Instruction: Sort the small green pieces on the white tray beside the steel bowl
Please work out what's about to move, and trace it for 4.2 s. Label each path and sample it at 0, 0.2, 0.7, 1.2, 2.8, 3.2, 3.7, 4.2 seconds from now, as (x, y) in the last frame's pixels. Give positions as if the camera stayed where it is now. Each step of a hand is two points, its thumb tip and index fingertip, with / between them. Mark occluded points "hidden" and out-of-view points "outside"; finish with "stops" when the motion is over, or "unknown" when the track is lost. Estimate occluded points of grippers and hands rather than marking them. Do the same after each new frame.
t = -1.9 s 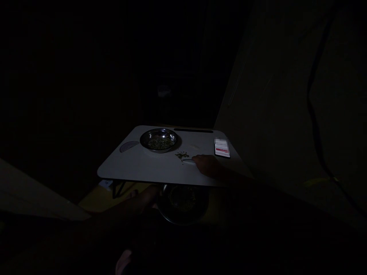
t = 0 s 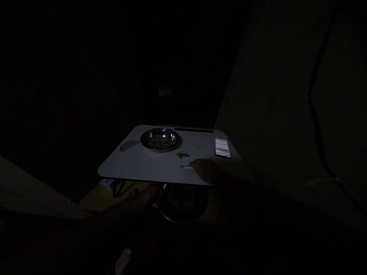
small knife: (190, 167) (186, 173) (186, 171) (191, 161) (187, 175) (190, 169) (201, 156) (197, 154)
right hand: (196, 169)/(190, 167) (192, 178)/(186, 175) (190, 173)/(185, 171) (195, 165)/(193, 163) (193, 180)/(187, 176) (195, 173)/(190, 170) (206, 158)/(201, 156) (202, 156)/(198, 154)

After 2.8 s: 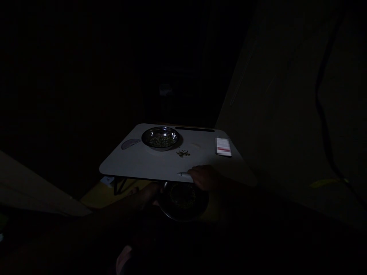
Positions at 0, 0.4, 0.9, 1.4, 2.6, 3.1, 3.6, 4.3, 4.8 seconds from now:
small knife: (188, 174) (191, 167) (202, 155) (198, 152) (203, 159) (200, 160) stops
right hand: (193, 178)/(188, 175) (196, 172)/(191, 169) (207, 157)/(202, 155) (204, 155)/(199, 153) (209, 162)/(203, 158) (206, 164)/(201, 160) stops

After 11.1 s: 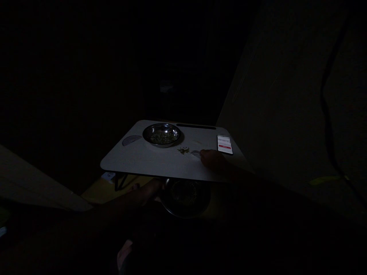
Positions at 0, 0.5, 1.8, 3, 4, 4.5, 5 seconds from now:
small knife: (200, 154) (198, 154) (203, 151) (198, 157) (196, 169) (196, 173) (199, 168)
left hand: (165, 189)/(168, 188) (164, 189)/(168, 187) (165, 189)/(167, 188) (168, 189)/(170, 187) (171, 183)/(171, 186) (170, 184)/(171, 187) unknown
right hand: (203, 157)/(203, 157) (200, 156)/(200, 156) (206, 154)/(205, 152) (205, 160)/(200, 158) (203, 174)/(197, 171) (202, 176)/(198, 175) (202, 172)/(199, 170)

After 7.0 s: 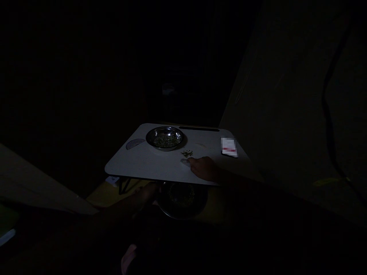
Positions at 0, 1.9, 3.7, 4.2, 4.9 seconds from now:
small knife: (190, 163) (193, 162) (196, 159) stops
right hand: (192, 167)/(190, 163) (196, 166)/(193, 161) (201, 163)/(197, 158) (198, 162)/(195, 158) (197, 163)/(194, 157)

